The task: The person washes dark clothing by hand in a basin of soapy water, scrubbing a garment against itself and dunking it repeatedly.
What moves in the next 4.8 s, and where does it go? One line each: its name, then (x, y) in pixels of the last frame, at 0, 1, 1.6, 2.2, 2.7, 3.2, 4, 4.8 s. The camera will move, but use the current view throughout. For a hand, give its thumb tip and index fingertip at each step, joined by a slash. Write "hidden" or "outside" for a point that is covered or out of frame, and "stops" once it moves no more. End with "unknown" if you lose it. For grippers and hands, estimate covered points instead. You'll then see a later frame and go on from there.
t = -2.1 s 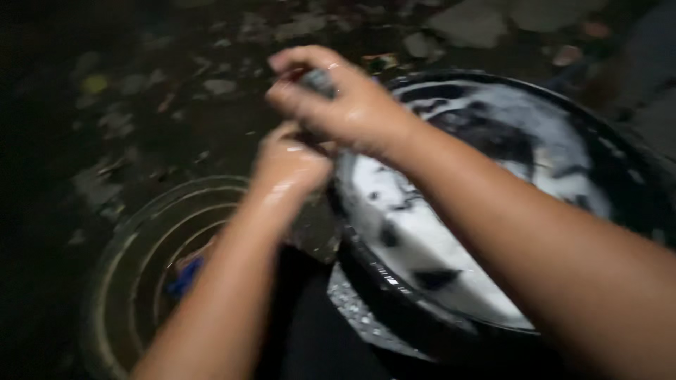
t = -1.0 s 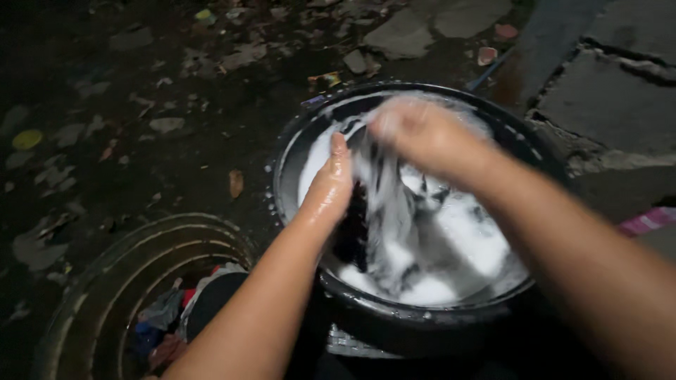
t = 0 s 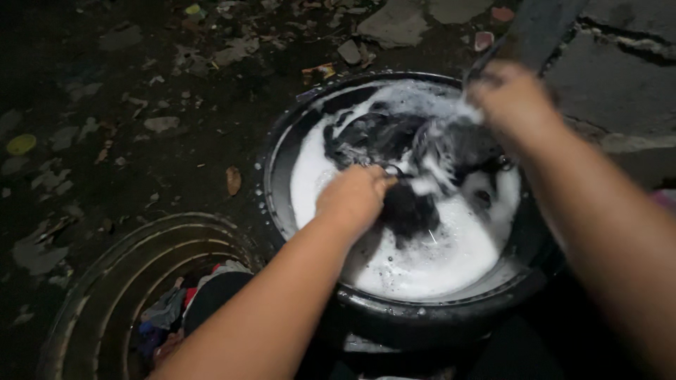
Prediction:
black underwear: (438, 169) (363, 143) (470, 76) (412, 240) (430, 194) (403, 197) (444, 108) (446, 111)
left hand: (389, 185)/(387, 182) (295, 69)/(303, 82) (396, 41)/(404, 41) (411, 149)/(433, 158) (421, 145)/(440, 173) (382, 165)/(372, 156) (302, 57)/(326, 64) (257, 53)/(256, 20)
right hand: (472, 93)/(483, 75) (435, 166)/(431, 163) (504, 90)/(497, 79) (356, 162)/(365, 158) (449, 92)/(451, 99) (455, 173)/(448, 173) (595, 14)/(547, 48) (597, 24)/(546, 32)

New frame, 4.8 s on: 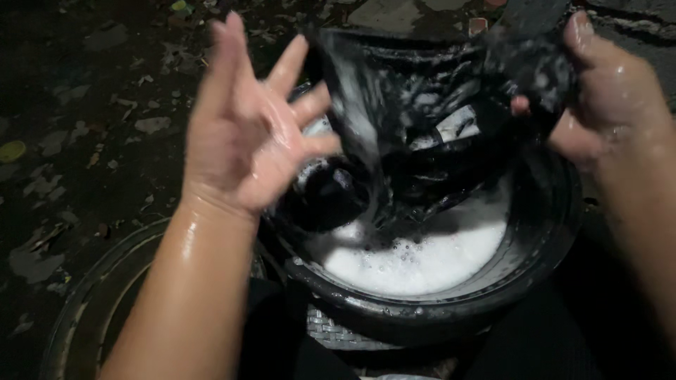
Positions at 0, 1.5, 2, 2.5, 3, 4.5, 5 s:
black underwear: (428, 111) (413, 107) (406, 179) (442, 122) (375, 140) (390, 156) (413, 248)
left hand: (220, 58)/(231, 22) (188, 43)/(289, 26) (390, 76)/(375, 72) (397, 104)/(398, 117) (267, 53)/(316, 57) (308, 47)/(341, 73) (395, 154)/(416, 175)
right hand: (582, 16)/(531, 26) (503, 54)/(519, 26) (396, 137)/(387, 122) outside/(468, 18) (465, 97)/(445, 125) (498, 71)/(475, 95) (371, 126)/(388, 156)

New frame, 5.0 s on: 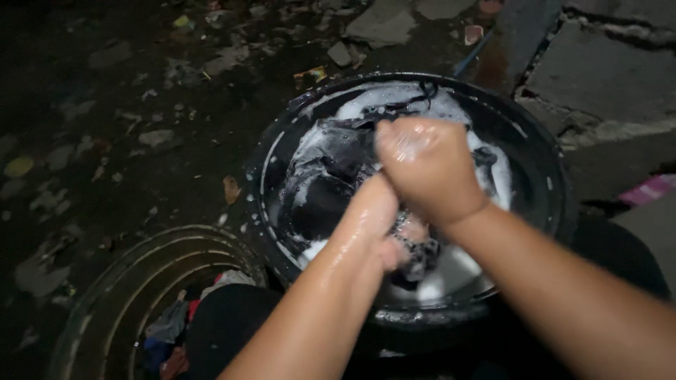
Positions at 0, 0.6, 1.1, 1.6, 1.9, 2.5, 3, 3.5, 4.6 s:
black underwear: (414, 248) (394, 200) (437, 236) (435, 218) (444, 235) (434, 157) (428, 251) (406, 293) (397, 279)
left hand: (393, 157)/(415, 177) (384, 121)/(391, 164) (429, 150)/(443, 158) (439, 258)/(415, 257) (426, 276)/(412, 269) (385, 85)/(401, 93) (407, 155)/(431, 164) (370, 159)/(398, 180) (401, 127)/(431, 138)
right hand: (369, 130)/(386, 159) (408, 145)/(405, 158) (395, 117)/(410, 132) (430, 175)/(440, 180) (455, 292)/(459, 280) (452, 25)/(476, 80) (391, 124)/(406, 158) (354, 187)/(364, 208) (338, 159)/(346, 185)

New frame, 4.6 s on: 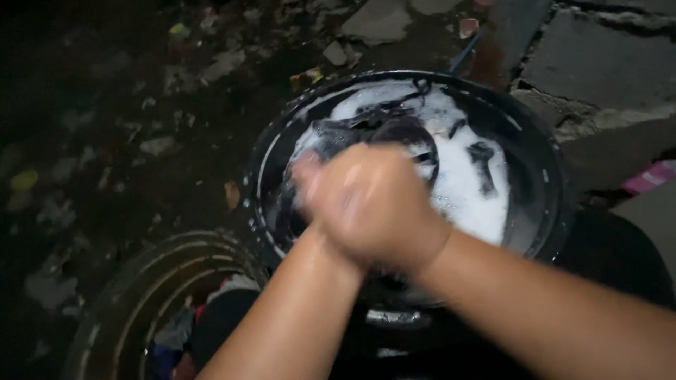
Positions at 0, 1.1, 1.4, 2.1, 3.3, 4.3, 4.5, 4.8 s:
black underwear: (389, 280) (389, 260) (404, 217) (400, 150) (379, 173) (426, 187) (418, 211) (431, 220)
left hand: (387, 126)/(419, 136) (370, 131)/(407, 143) (391, 112)/(399, 137) (343, 72)/(394, 124) (333, 57)/(354, 80) (408, 127)/(405, 132) (418, 257)/(443, 247) (450, 251)/(457, 255)
right hand: (320, 162)/(331, 187) (332, 142)/(347, 173) (393, 109)/(400, 114) (409, 51)/(392, 86) (393, 175)/(381, 153) (444, 128)/(451, 138) (454, 218)/(452, 219) (430, 186)/(432, 187)

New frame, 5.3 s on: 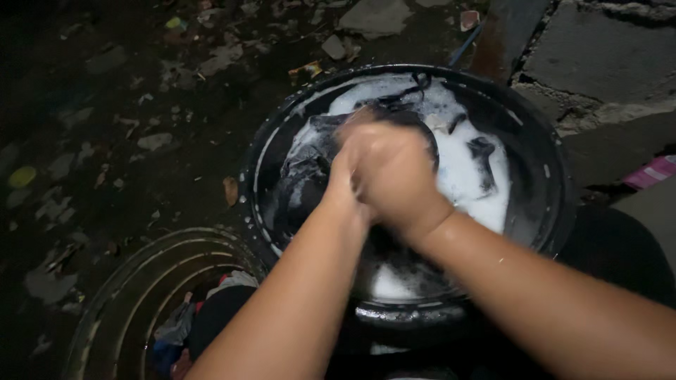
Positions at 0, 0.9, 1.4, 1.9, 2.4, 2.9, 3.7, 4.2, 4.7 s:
black underwear: (396, 248) (396, 219) (395, 234) (390, 204) (379, 232) (361, 237) (365, 159) (404, 223) (407, 187)
left hand: (369, 116)/(397, 124) (371, 139)/(398, 144) (358, 138)/(387, 146) (363, 137)/(388, 146) (348, 130)/(372, 132) (346, 133)/(370, 141) (313, 77)/(340, 84) (388, 118)/(409, 137) (383, 79)/(402, 111)
right hand: (354, 136)/(361, 159) (340, 140)/(346, 138) (301, 151)/(321, 170) (327, 114)/(345, 138) (308, 153)/(317, 161) (284, 166)/(311, 171) (389, 122)/(394, 128) (366, 69)/(370, 91) (415, 86)/(417, 102)

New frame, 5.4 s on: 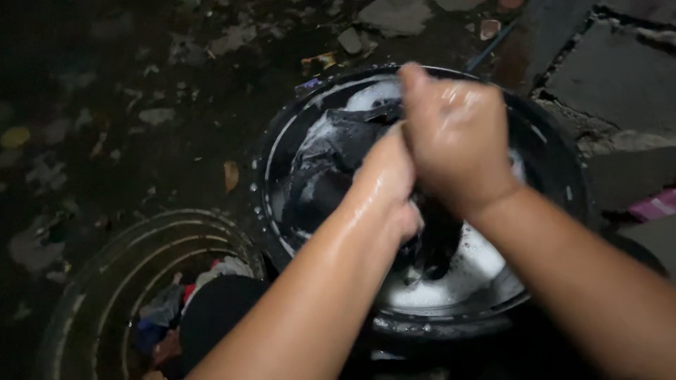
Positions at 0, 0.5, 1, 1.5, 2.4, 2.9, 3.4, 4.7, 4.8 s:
black underwear: (433, 232) (405, 185) (400, 240) (410, 205) (402, 271) (423, 221) (418, 149) (381, 225) (392, 211)
left hand: (408, 111)/(454, 131) (408, 129)/(402, 150) (389, 106)/(419, 106) (402, 112)/(430, 124) (386, 124)/(418, 127) (406, 117)/(435, 145) (327, 64)/(364, 75) (352, 108)/(382, 113) (371, 124)/(399, 129)
right hand: (403, 84)/(409, 124) (408, 81)/(384, 85) (385, 112)/(382, 132) (396, 105)/(395, 115) (368, 147)/(365, 171) (415, 123)/(413, 148) (507, 26)/(458, 78) (366, 193)/(364, 172) (360, 198)/(363, 194)

